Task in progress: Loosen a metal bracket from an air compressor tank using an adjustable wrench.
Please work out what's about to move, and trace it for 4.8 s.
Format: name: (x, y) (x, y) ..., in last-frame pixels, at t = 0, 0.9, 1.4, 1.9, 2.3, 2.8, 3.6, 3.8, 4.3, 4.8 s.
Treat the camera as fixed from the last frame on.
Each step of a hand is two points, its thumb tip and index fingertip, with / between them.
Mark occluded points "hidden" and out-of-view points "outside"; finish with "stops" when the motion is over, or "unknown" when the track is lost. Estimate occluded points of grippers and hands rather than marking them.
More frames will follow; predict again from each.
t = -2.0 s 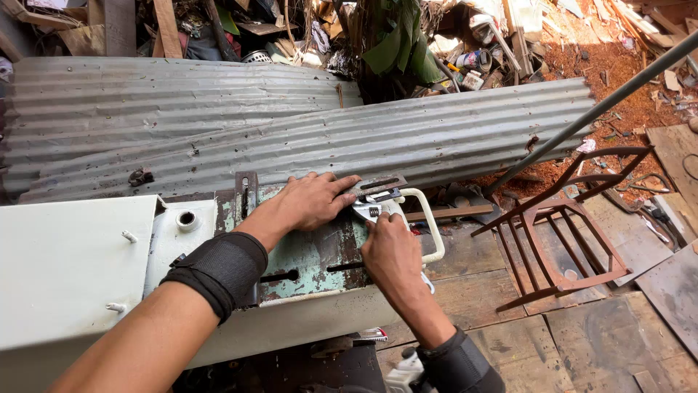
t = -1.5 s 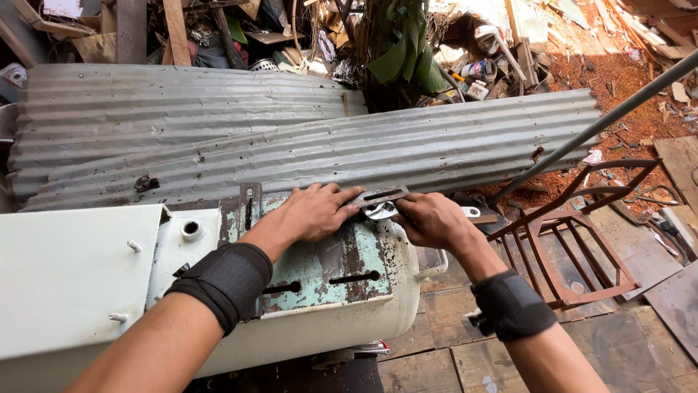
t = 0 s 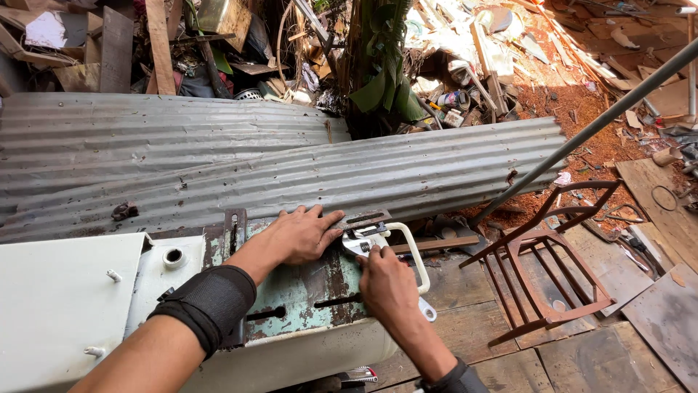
silver adjustable wrench: (376, 260) (378, 254) (355, 256) (379, 247) (381, 258) (360, 257) (379, 252) (371, 259) (354, 254) (376, 248)
right hand: (363, 258)/(375, 253) (363, 253)/(376, 254) (343, 260)/(348, 273) (382, 255)/(375, 237) (382, 263)/(385, 258) (351, 264)/(360, 273) (384, 261)/(384, 259) (368, 267)/(374, 273) (342, 257)/(349, 272) (375, 256)/(376, 250)

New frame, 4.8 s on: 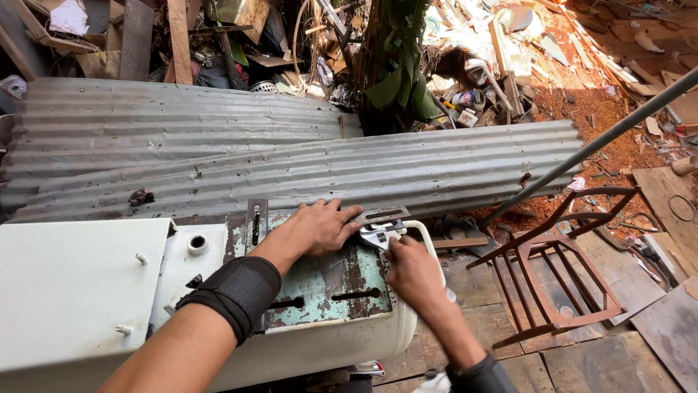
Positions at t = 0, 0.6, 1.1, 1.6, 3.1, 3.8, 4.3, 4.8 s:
silver adjustable wrench: (392, 247) (387, 258) (374, 252) (376, 243) (398, 369) hidden hidden outside
rusty slotted metal bracket: (369, 219) (369, 219) (368, 217) (370, 215) (326, 382) outside outside outside
left hand: (358, 225)/(358, 207) (359, 226)/(359, 208) (358, 224)/(359, 206) (359, 224)/(360, 204) outside/(300, 386) outside outside outside
right hand: (391, 254)/(392, 248) (385, 265)/(390, 271) (364, 257)/(371, 268) (369, 250)/(378, 259) (401, 381)/(402, 371) (341, 389)/(339, 380) outside outside

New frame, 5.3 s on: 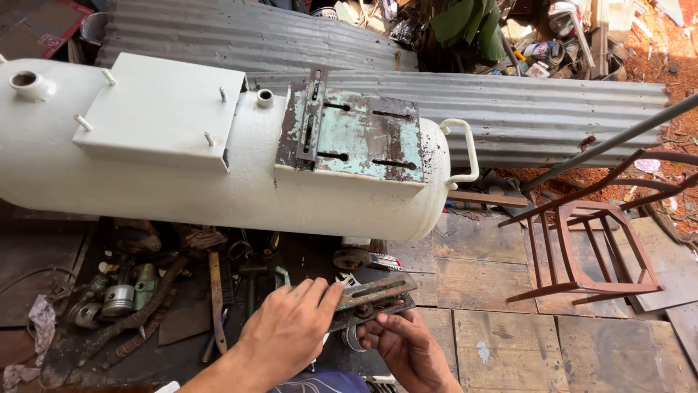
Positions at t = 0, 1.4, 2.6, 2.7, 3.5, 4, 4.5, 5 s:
silver adjustable wrench: (349, 281) (349, 281) (352, 279) (354, 283) (383, 336) (362, 337) (356, 348) (414, 368)
rusty slotted metal bracket: (354, 303) (347, 326) (279, 315) (286, 313) (358, 296) (337, 304) (341, 331) (352, 336)
left hand: (316, 321)/(332, 284) (357, 333)/(366, 315) (273, 305)/(294, 316) (279, 299)/(305, 304) (359, 316)/(364, 276) (349, 332)/(351, 281) (332, 340)/(342, 296) (349, 362)/(344, 310)
right hand: (385, 315)/(373, 298) (359, 327)/(367, 312) (369, 289)/(363, 271) (381, 292)/(376, 276) (392, 357)/(400, 335) (368, 355)/(381, 337) (378, 355)/(383, 351) (424, 388)/(411, 355)

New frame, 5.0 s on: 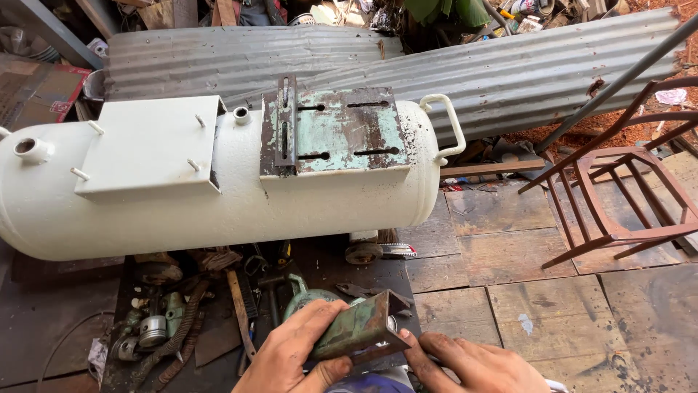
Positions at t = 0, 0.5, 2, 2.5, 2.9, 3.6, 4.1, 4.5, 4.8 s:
silver adjustable wrench: (423, 355) (414, 340) (406, 358) (411, 338) (396, 334) (380, 343) (374, 345) (381, 345) (379, 341)
rusty slotted metal bracket: (351, 332) (349, 330) (358, 342) (332, 309) (323, 296) (311, 321) (311, 335) (318, 337) (331, 330)
left hand: (347, 358)/(343, 308) (348, 353)/(354, 313) (360, 364)/(356, 309) (324, 307)/(351, 305) (322, 302)/(327, 264) (337, 336)/(332, 288) (299, 319)/(327, 293) (339, 333)/(332, 297) (340, 350)/(328, 292)
right hand: (434, 374)/(413, 342) (429, 364)/(415, 335) (428, 375)/(413, 337) (414, 348)/(419, 331) (401, 345)/(410, 324) (381, 353)/(392, 336) (377, 357)/(388, 340) (390, 353)/(396, 335) (385, 355)/(391, 329)

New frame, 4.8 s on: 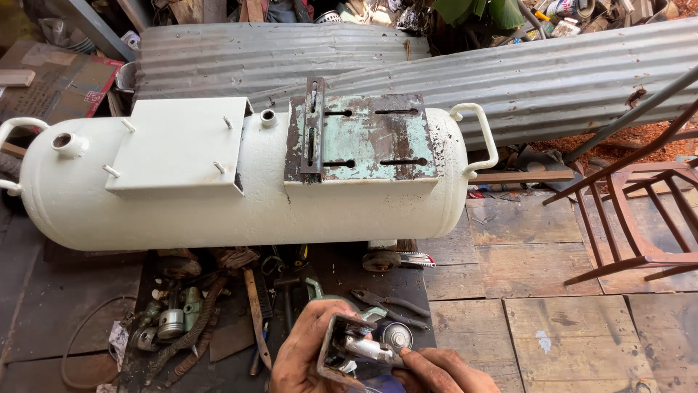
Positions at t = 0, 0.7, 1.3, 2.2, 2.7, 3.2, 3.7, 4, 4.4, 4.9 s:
silver adjustable wrench: (390, 358) (434, 355) (424, 348) (401, 327) (402, 326) (401, 347) (392, 343) stops
rusty slotted metal bracket: (344, 349) (369, 345) (336, 337) (347, 301) (349, 303) (351, 308) (341, 305) stops
left hand: (353, 371)/(342, 308) (368, 371)/(370, 337) (369, 314)/(368, 334) (382, 286)/(377, 298) (380, 285)/(376, 296) (380, 284)/(377, 296) (364, 287)/(363, 301) (366, 290)/(364, 301) stops
right hand: (395, 373)/(404, 347) (439, 367)/(427, 346) (423, 358)/(437, 364) (397, 330)/(418, 345) (398, 332)/(410, 340) (395, 341)/(389, 329) (386, 334)/(394, 345) (383, 337)/(394, 353) stops

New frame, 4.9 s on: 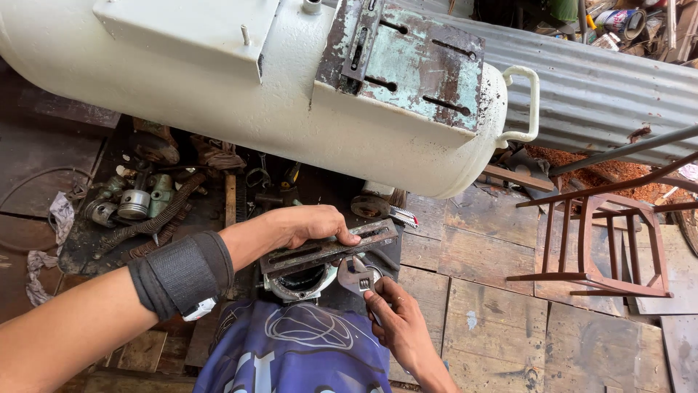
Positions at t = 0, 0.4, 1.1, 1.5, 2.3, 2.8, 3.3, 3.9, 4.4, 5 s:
silver adjustable wrench: (370, 297) (371, 293) (368, 291) (368, 312) (363, 307) (388, 300) (388, 297) (389, 303) (380, 279) (379, 281)
rusty slotted metal bracket: (329, 250) (331, 252) (328, 249) (332, 245) (334, 246) (317, 267) (321, 270) (319, 274) (342, 248) (347, 247)
left hand: (360, 243)/(351, 251) (360, 245)/(352, 254) (357, 240)/(353, 251) (359, 232)/(355, 246) (362, 231)/(357, 245) (350, 266)/(340, 269) (351, 266)/(344, 274) (352, 267)/(343, 276) (351, 220)/(360, 231) (348, 219)/(357, 227)
right hand: (367, 292)/(372, 306) (370, 285)/(366, 305) (368, 290)/(366, 301) (361, 287)/(354, 294) (359, 276)/(350, 276) (375, 290)/(388, 314) (381, 294)/(391, 312) (383, 306)/(400, 321) (380, 286)/(380, 291) (379, 291)/(378, 291)

